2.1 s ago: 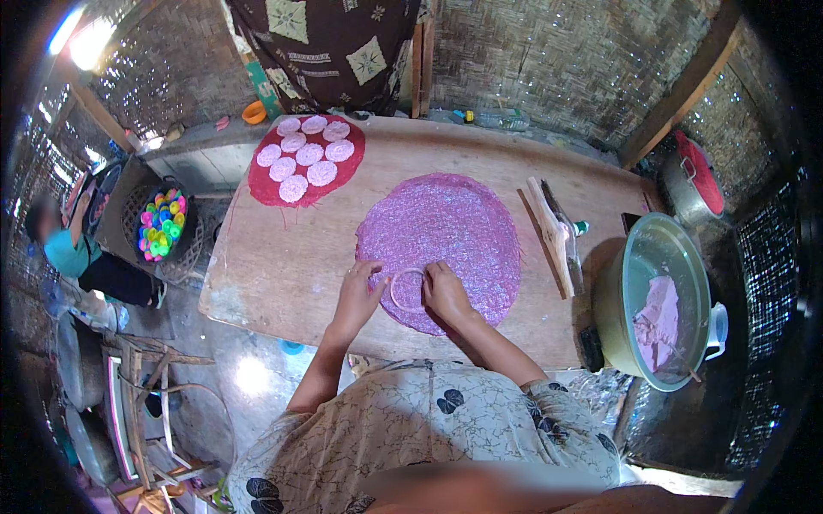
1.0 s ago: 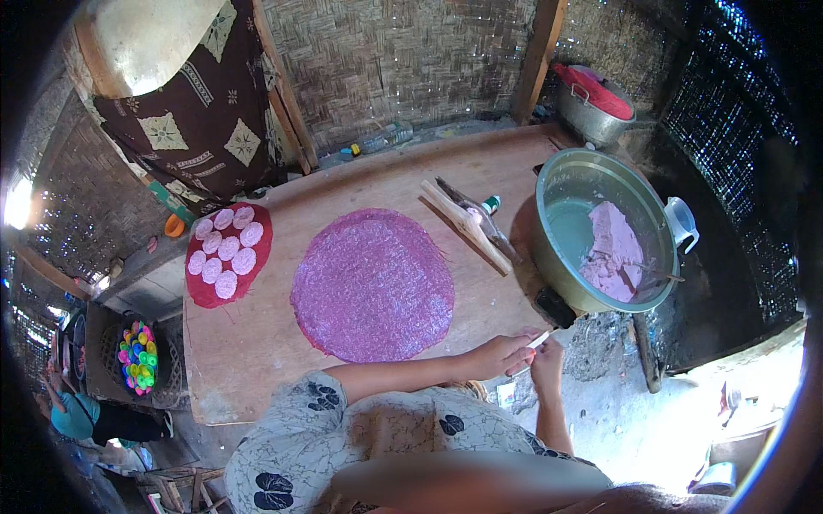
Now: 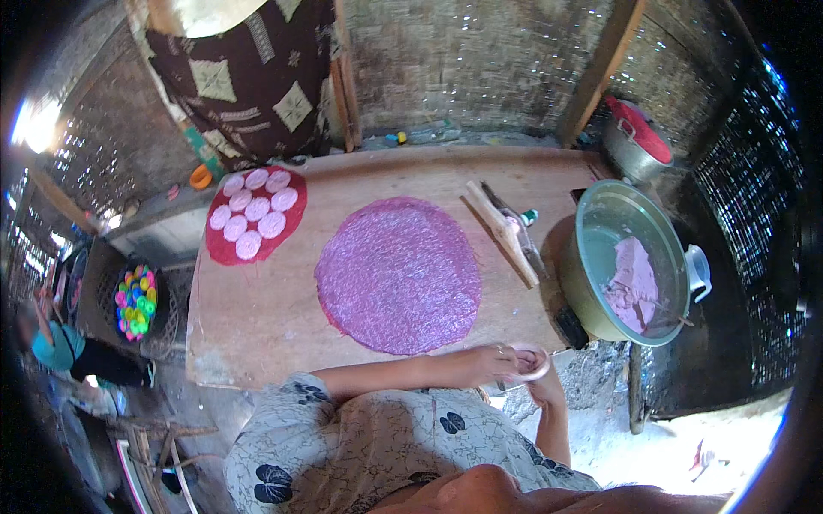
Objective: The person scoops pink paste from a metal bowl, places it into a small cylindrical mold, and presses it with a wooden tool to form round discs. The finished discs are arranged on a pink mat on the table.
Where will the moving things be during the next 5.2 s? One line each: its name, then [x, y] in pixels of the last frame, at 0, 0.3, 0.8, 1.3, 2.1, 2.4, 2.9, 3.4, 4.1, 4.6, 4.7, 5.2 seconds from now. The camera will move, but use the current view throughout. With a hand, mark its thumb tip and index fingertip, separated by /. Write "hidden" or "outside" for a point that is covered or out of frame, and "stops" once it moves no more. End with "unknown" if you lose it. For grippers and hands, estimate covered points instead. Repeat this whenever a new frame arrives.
small pink ring mold: [527, 362] [378, 302] [365, 311] stops
pale wooden press handle with white plunger: [502, 231] [502, 231] [500, 222] [377, 244] [352, 265] [368, 269] [349, 275] [366, 266] [370, 221] [444, 177] [440, 170] [427, 160]
dark press handle with green cylinder: [516, 225] [516, 225] [514, 219] [354, 273] [345, 287] [362, 288] [342, 295] [362, 290] [373, 256] [445, 215] [442, 213] [427, 198]
left hand: [510, 380]/[519, 373] [377, 333]/[385, 326] [324, 283]/[315, 262] [252, 193]/[309, 159] [270, 247]/[291, 252] [290, 249]/[311, 255] [268, 249]/[288, 257] [275, 244]/[291, 256] [173, 230]/[218, 181] unknown
right hand: [520, 358]/[514, 357] [537, 328]/[537, 335] [512, 262]/[538, 237] [455, 273]/[424, 290] [386, 260]/[409, 292] [403, 263]/[435, 294] [383, 271]/[413, 298] [396, 251]/[363, 282] [444, 257]/[414, 293] [482, 234]/[435, 268] [475, 232]/[429, 266] [461, 218]/[418, 249]

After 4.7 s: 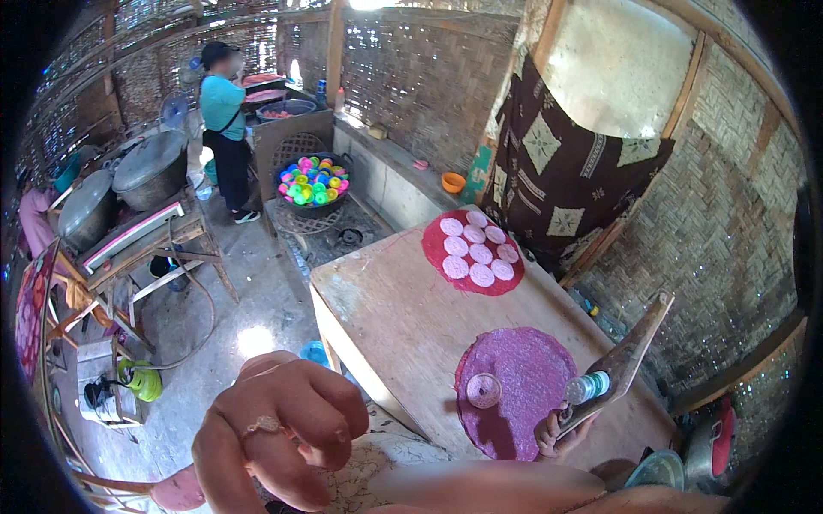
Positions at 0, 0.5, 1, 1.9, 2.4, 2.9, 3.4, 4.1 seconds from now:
pale wooden press handle with white plunger: [626, 360] [624, 347] [512, 313] [567, 387] [638, 394] [616, 359] [577, 399] [567, 400]
dark press handle with green cylinder: [602, 384] [600, 367] [497, 342] [540, 355] [490, 298] [597, 287] [595, 350] [583, 350]
left hand: [169, 497]/outside outside [476, 381]/[484, 350] [510, 390]/[523, 379] [500, 328]/[506, 316] [605, 306]/[612, 302] [603, 376]/[598, 362] [588, 371]/[590, 363]
right hand: [598, 412]/[561, 406] [599, 397]/[564, 391] [538, 377]/[520, 390] [533, 396]/[537, 378] [690, 354]/[697, 354] [619, 395]/[605, 384] outside outside

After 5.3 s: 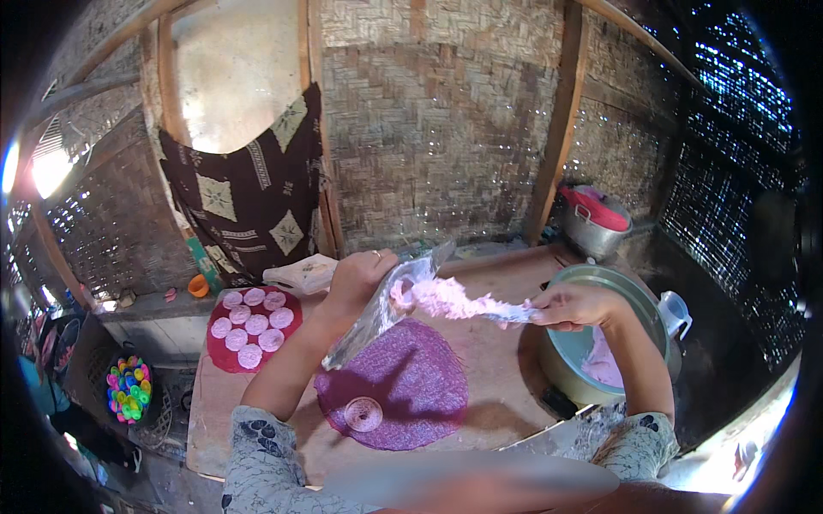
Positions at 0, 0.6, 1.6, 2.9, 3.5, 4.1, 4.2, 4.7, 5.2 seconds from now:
pale wooden press handle with white plunger: [306, 275] [266, 333] [307, 350] [315, 325] [405, 389] [390, 361] [388, 371] [422, 329] [380, 333]
dark press handle with green cylinder: [390, 302] [350, 327] [312, 301] [318, 285] [318, 318] [342, 411] [365, 416] [371, 382] [359, 374]
thin metal spatula: [495, 310] [390, 326] [390, 272] [611, 350] [613, 371] stops
left hand: [403, 285]/[392, 267] [357, 312]/[345, 297] [349, 291]/[346, 276] [340, 281]/[328, 275] [328, 326]/[329, 320] [384, 425]/[382, 405] [403, 434]/[397, 428] [382, 418]/[382, 370] [277, 297]/[311, 282]
right hand: [533, 322]/[522, 326] [428, 334]/[412, 318] [430, 304]/[423, 276] [618, 352]/[617, 350] [426, 361]/[373, 393] [406, 416]/[394, 352] [410, 423]/[392, 364] [477, 380]/[436, 420] [425, 332]/[408, 393]

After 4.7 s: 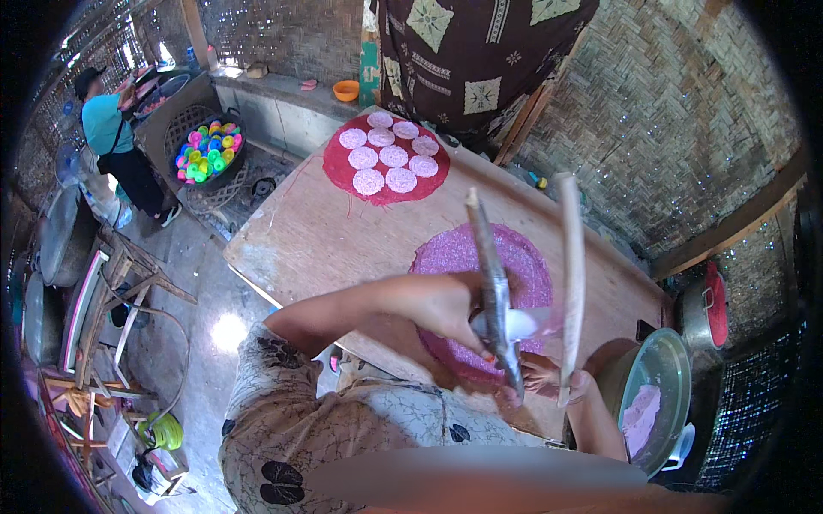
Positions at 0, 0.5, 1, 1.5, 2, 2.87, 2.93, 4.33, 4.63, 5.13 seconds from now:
small pink ring mold: [442, 311] [442, 311] [442, 311] [442, 311] [442, 311] [442, 311] [442, 311] [464, 340] stops
pale wooden press handle with white plunger: [572, 289] [537, 263] [488, 277] [493, 279] [503, 283] [500, 286] [492, 291] [316, 234] [374, 269] [587, 298]
dark press handle with green cylinder: [496, 302] [486, 284] [462, 297] [460, 292] [464, 289] [460, 273] [444, 273] [268, 264] [310, 268] [518, 319]
left hand: [488, 348]/[522, 302] [463, 153]/[509, 165] [417, 201]/[440, 206] [423, 198]/[451, 218] [433, 271]/[433, 294] [446, 302]/[456, 256] [444, 302]/[453, 260] [325, 259]/[314, 236] [372, 288]/[370, 266] [525, 161]/[589, 174]
right hand: [579, 375]/[508, 374] [569, 293]/[504, 331] [511, 298]/[493, 326] [510, 330]/[491, 344] [511, 337]/[489, 339] [514, 358]/[492, 331] [506, 354]/[481, 324] [459, 365]/[477, 321] [487, 355]/[495, 313] [603, 355]/[516, 368]

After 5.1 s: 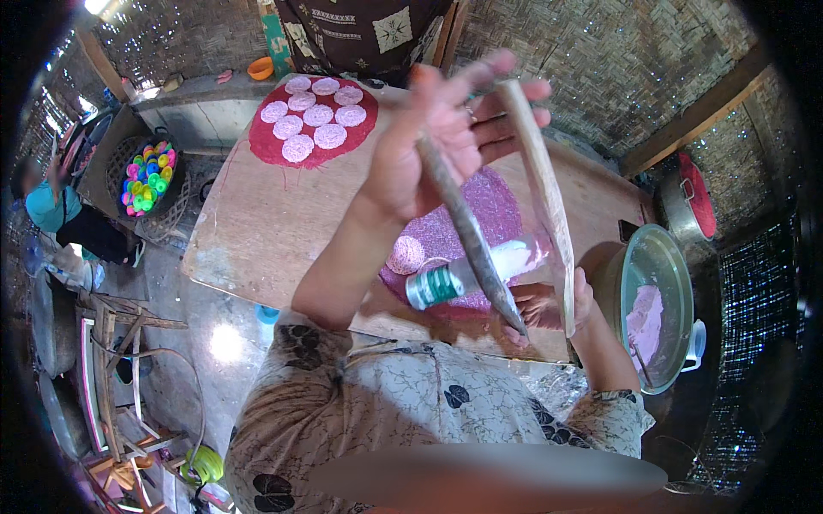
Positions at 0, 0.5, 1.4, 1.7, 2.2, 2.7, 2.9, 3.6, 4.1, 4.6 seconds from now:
small pink ring mold: [437, 271] [437, 271] [437, 271] [437, 271] [437, 271] [437, 271] [437, 271] [477, 274] stops
pale wooden press handle with white plunger: [547, 206] [475, 228] [475, 250] [460, 238] [469, 236] [459, 216] [410, 227] [340, 288] [384, 276] [505, 238]
dark press handle with green cylinder: [471, 247] [448, 253] [452, 270] [443, 264] [450, 255] [441, 237] [386, 248] [318, 282] [351, 275] [486, 257]
left hand: [412, 63]/[509, 64] [382, 161]/[421, 159] [394, 186]/[422, 187] [378, 174]/[410, 174] [392, 157]/[415, 166] [363, 147]/[374, 154] [292, 131]/[310, 154] [252, 201]/[336, 283] [276, 145]/[353, 224] [419, 159]/[451, 169]
right hand: [586, 267]/[494, 299] [506, 242]/[484, 282] [504, 268]/[498, 306] [487, 261]/[485, 300] [503, 258]/[481, 286] [456, 273]/[439, 263] [455, 278]/[456, 247] [474, 302]/[491, 247] [483, 302]/[489, 249] [533, 251]/[517, 295]

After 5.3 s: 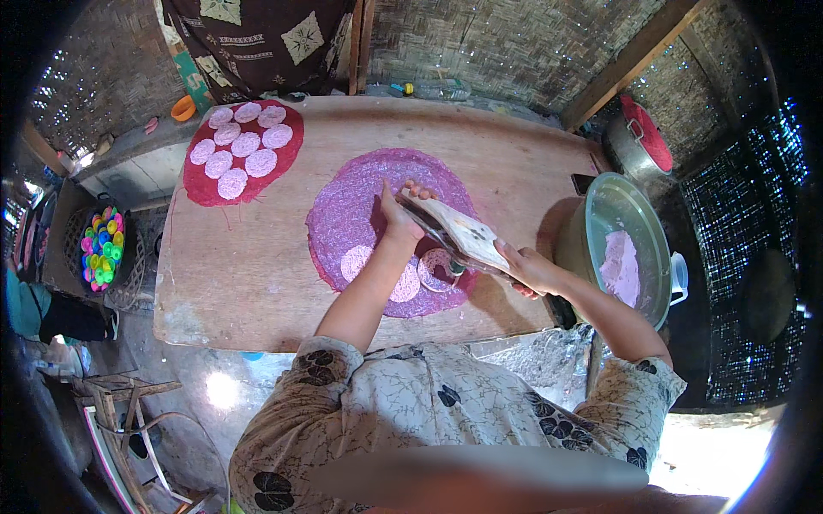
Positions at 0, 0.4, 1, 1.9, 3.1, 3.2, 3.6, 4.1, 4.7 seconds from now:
pale wooden press handle with white plunger: [465, 234] [451, 241] [460, 231] [340, 307] [351, 315] [352, 316] [351, 315] [350, 316] [378, 267]
dark press handle with green cylinder: [455, 253] [436, 256] [442, 247] [310, 318] [314, 310] [316, 311] [314, 310] [315, 314] [359, 291]
left hand: [385, 180]/[406, 185] [366, 180]/[392, 186] [373, 157]/[383, 171] [192, 212]/[260, 295] [266, 234]/[316, 311] [269, 232]/[316, 311] [266, 234]/[317, 312] [263, 237]/[310, 314] [388, 317]/[382, 283]
right hand: [496, 240]/[513, 283] [481, 251]/[493, 290] [493, 225]/[451, 243] [449, 297]/[461, 291] [461, 293]/[450, 291] [459, 293]/[448, 291] [453, 293]/[441, 287] [444, 282]/[428, 269] [426, 313]/[424, 302]

